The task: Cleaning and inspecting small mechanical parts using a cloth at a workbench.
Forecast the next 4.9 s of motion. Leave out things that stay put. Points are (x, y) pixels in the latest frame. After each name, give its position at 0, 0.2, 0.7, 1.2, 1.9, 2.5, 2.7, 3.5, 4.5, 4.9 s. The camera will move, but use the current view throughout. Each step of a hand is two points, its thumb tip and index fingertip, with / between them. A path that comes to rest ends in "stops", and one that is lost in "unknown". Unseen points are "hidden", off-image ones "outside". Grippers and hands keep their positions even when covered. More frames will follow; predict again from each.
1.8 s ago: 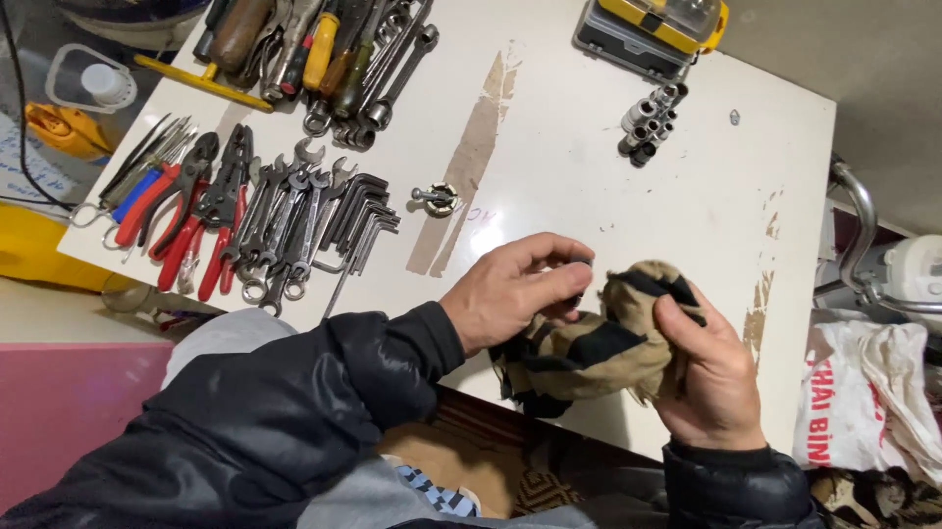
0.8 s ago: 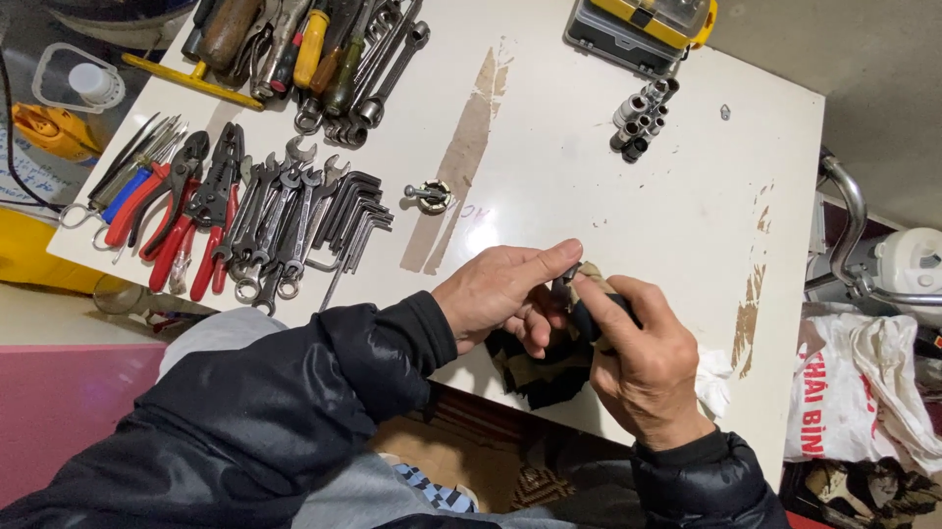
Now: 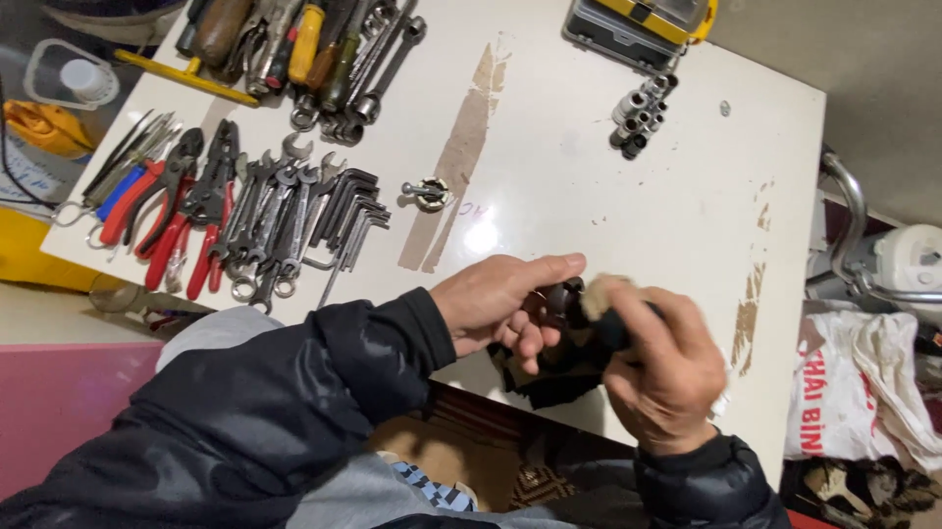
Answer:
black and tan striped cloth: (581, 345) (575, 334) (579, 345) (596, 321) (573, 318) (574, 290) (592, 274) (591, 280) (624, 266) (571, 323)
small dark metal ring part: (562, 298) (553, 301) (555, 294) (544, 273) (536, 259) (536, 276) (536, 282) hidden hidden (502, 223)
left hand: (583, 262)/(586, 307) (581, 260)/(581, 312) (579, 255)/(551, 284) (548, 234)/(559, 281) (525, 230)/(543, 264) (564, 264)/(576, 285) (554, 252)/(567, 277) (549, 229)/(543, 238) (555, 237)/(550, 248) (508, 179)/(524, 207)
right hand: (644, 340)/(609, 287) (628, 336)/(586, 295) (615, 314)/(600, 279) (650, 281)/(654, 266) (578, 335)/(585, 287) (587, 302)/(591, 254) (614, 261)/(607, 259) (648, 314)/(663, 305) (697, 294)/(691, 247) (589, 361)/(577, 313)

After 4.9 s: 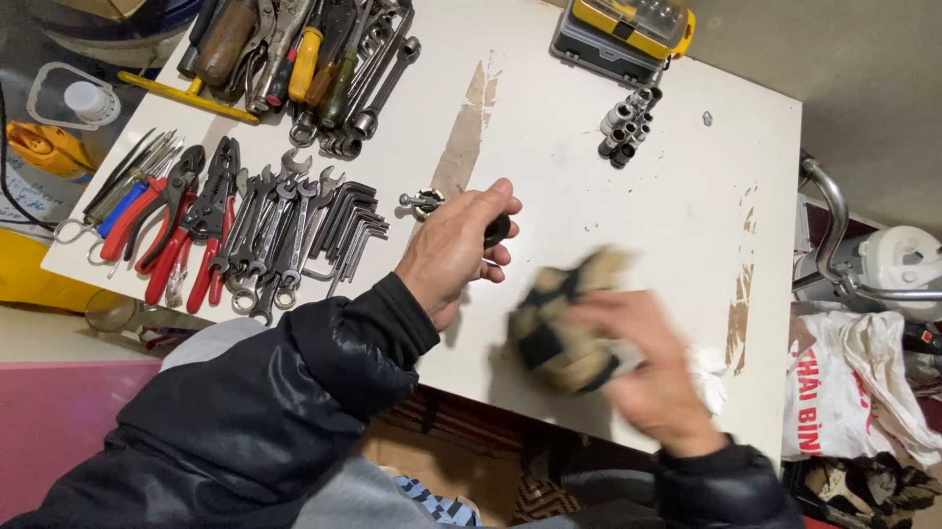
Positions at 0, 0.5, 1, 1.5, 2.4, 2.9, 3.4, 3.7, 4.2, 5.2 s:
black and tan striped cloth: (567, 323) (565, 278) (592, 259) (563, 281) (596, 263) (592, 275) (595, 277) (594, 286) (588, 288) (602, 300)
small dark metal ring part: (496, 228) (497, 232) (517, 258) (524, 264) (537, 273) hidden hidden hidden hidden (561, 278)
left hand: (501, 185)/(517, 213) (505, 189)/(516, 215) (524, 217)/(543, 233) (548, 239)/(569, 258) (553, 229)/(572, 240) (559, 275)/(579, 251) (545, 295)/(556, 255) (548, 282)/(554, 284) (560, 270)/(556, 281) (583, 283)/(605, 268)
right hand: (586, 359)/(572, 314) (588, 297)/(587, 285) (606, 275)/(625, 205) (541, 290)/(558, 256) (596, 257)/(631, 207) (592, 245)/(598, 234) (578, 292)/(580, 283) (591, 265)/(579, 232) (589, 272)/(576, 278) (602, 281)/(599, 288)

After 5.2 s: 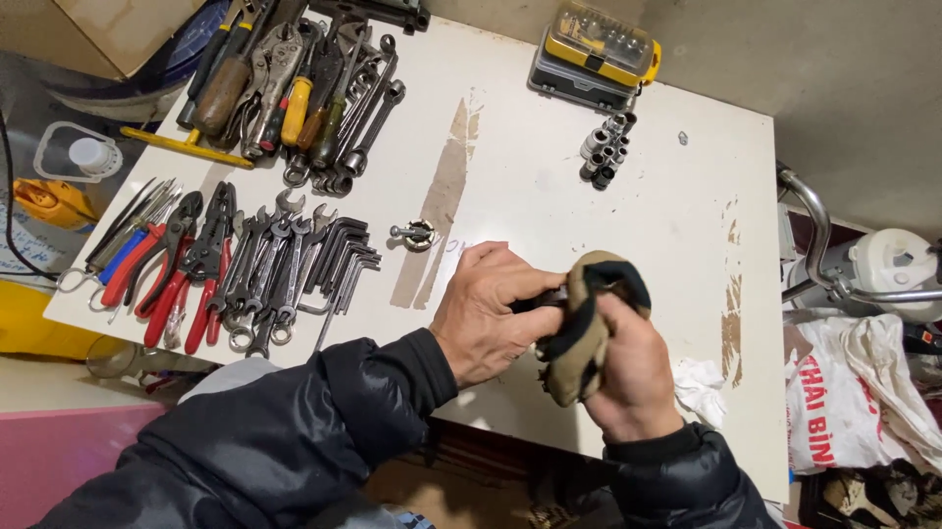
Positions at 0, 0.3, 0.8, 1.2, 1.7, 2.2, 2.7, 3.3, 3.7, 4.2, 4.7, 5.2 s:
black and tan striped cloth: (584, 320) (585, 318) (577, 315) (572, 319) (571, 321) (577, 324) (597, 331) (599, 311) (594, 329) (609, 323) (587, 331) (556, 335)
small dark metal ring part: (542, 301) (537, 302) (529, 297) (527, 299) (527, 299) (534, 300) (564, 300) (538, 281) (559, 320) (559, 352) (532, 286) (539, 291)
left hand: (563, 305)/(584, 289) (564, 313)/(577, 283) (550, 304)/(570, 281) (553, 305)/(569, 302) (538, 313)/(574, 295) (548, 307)/(571, 301) (588, 312)/(588, 284) (555, 274)/(558, 270) (581, 328)/(585, 308) (573, 361)/(571, 311) (543, 295)/(545, 268) (557, 310)/(560, 286)
right hand: (583, 302)/(580, 309) (579, 296)/(570, 291) (568, 284)/(556, 293) (561, 302)/(546, 293) (561, 291)/(544, 303) (574, 281)/(553, 314) (589, 276)/(570, 280) (603, 303)/(623, 264) (638, 309)/(622, 289) (662, 336)/(651, 285) (604, 363)/(595, 355) (567, 348)/(561, 294)

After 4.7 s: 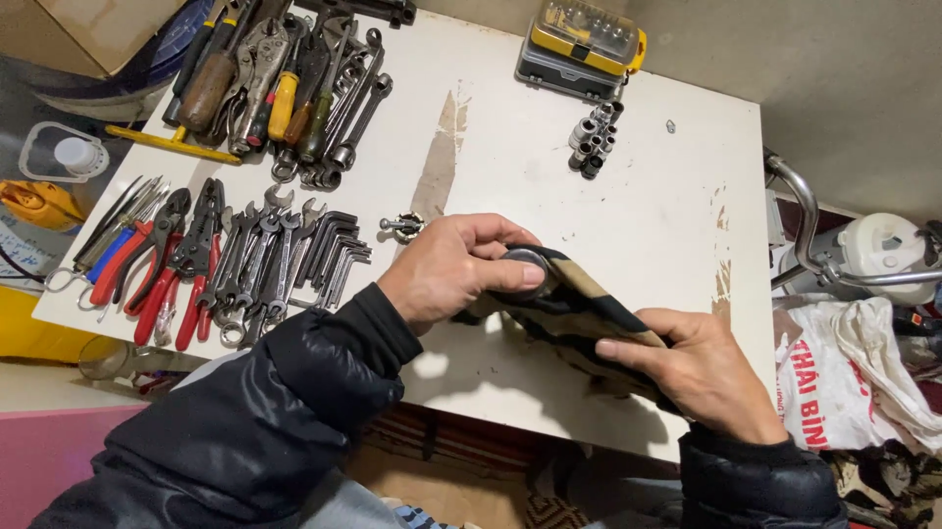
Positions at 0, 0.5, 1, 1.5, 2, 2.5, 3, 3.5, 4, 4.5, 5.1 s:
black and tan striped cloth: (581, 316) (550, 319) (561, 335) (568, 354) (548, 356) (544, 334) (548, 318) (543, 337) (543, 348) (557, 329) (562, 316)
small dark metal ring part: (525, 272) (533, 277) (544, 288) (555, 300) hidden hidden hidden hidden hidden (538, 278) (547, 275)
left hand: (536, 280)/(538, 254) (551, 295)/(553, 273) (556, 275)/(564, 274) (566, 292)/(572, 295) (569, 314)/(570, 315) (560, 320)/(565, 314) (547, 284)/(554, 294) (552, 308)/(542, 316) (556, 276)/(566, 315) (532, 261)/(551, 281) (534, 256)/(548, 254)
right hand: (599, 348)/(590, 341) (561, 331)/(554, 278) (598, 269)/(591, 243) (625, 265)/(581, 265) (585, 260)/(554, 283) (568, 286)/(566, 291) (544, 297)/(555, 258) (553, 301)/(555, 278) (570, 294)/(551, 297) (582, 277)/(583, 271) (584, 304)/(576, 278)

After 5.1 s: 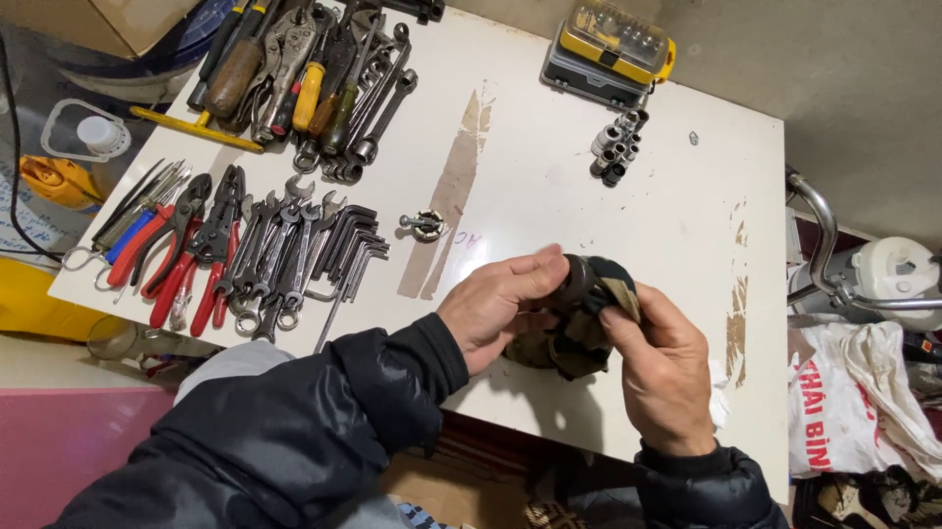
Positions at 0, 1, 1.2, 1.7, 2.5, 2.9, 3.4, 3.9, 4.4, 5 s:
black and tan striped cloth: (584, 323) (577, 324) (591, 323) (588, 303) (613, 301) (591, 302) (604, 321) (595, 330) (622, 340) (600, 334)
small dark metal ring part: (571, 281) (555, 250) (543, 243) (558, 272) (581, 319) (580, 313) (578, 306) (575, 298) (591, 305) hidden
left hand: (562, 262)/(571, 260) (543, 233)/(562, 246) (533, 229)/(546, 238) (574, 313)/(584, 316) (581, 305)/(593, 320) (568, 280)/(575, 307) (585, 295)/(590, 328) (571, 281)/(565, 329) (586, 315)/(609, 272) (576, 282)/(595, 308)
right hand: (608, 312)/(600, 286) (616, 325)/(608, 290) (646, 303)/(647, 281) (580, 315)/(585, 275) (616, 292)/(613, 263) (581, 305)/(583, 269) (608, 301)/(602, 275) (592, 330)/(598, 295) (602, 332)/(621, 319) (595, 349)/(599, 286)

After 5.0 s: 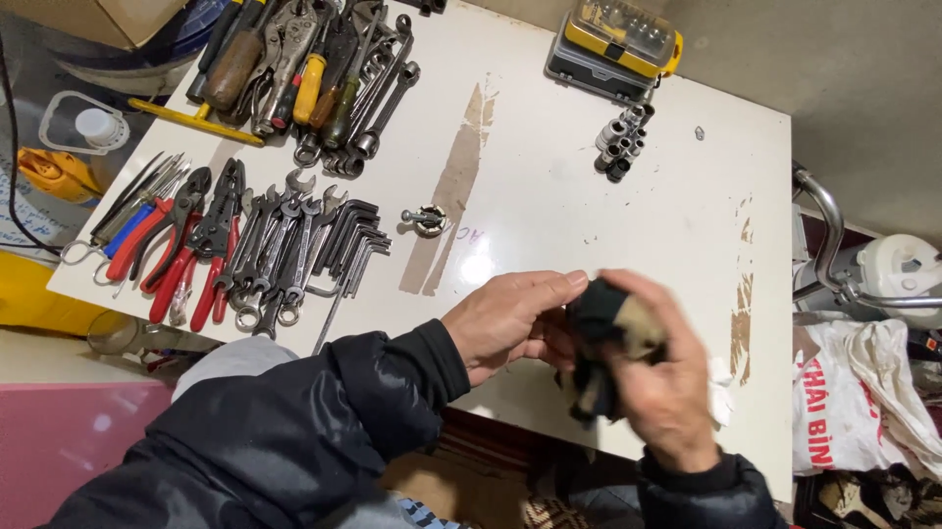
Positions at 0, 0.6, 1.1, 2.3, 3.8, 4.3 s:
black and tan striped cloth: (606, 331) (610, 322) (633, 356) (622, 329) (613, 322) (594, 338)
small dark metal ring part: hidden hidden (582, 289) (583, 295) (587, 322) (581, 283)
left hand: (583, 278)/(602, 305) (585, 284)/(598, 297) (584, 287)/(596, 265) (580, 276)/(607, 295) (585, 295)/(597, 321) (575, 289)/(596, 263)
right hand: (601, 346)/(607, 283) (603, 307)/(606, 289) (664, 319)/(657, 277) (628, 334)/(626, 288) (620, 295)/(621, 266) (585, 328)/(592, 295)

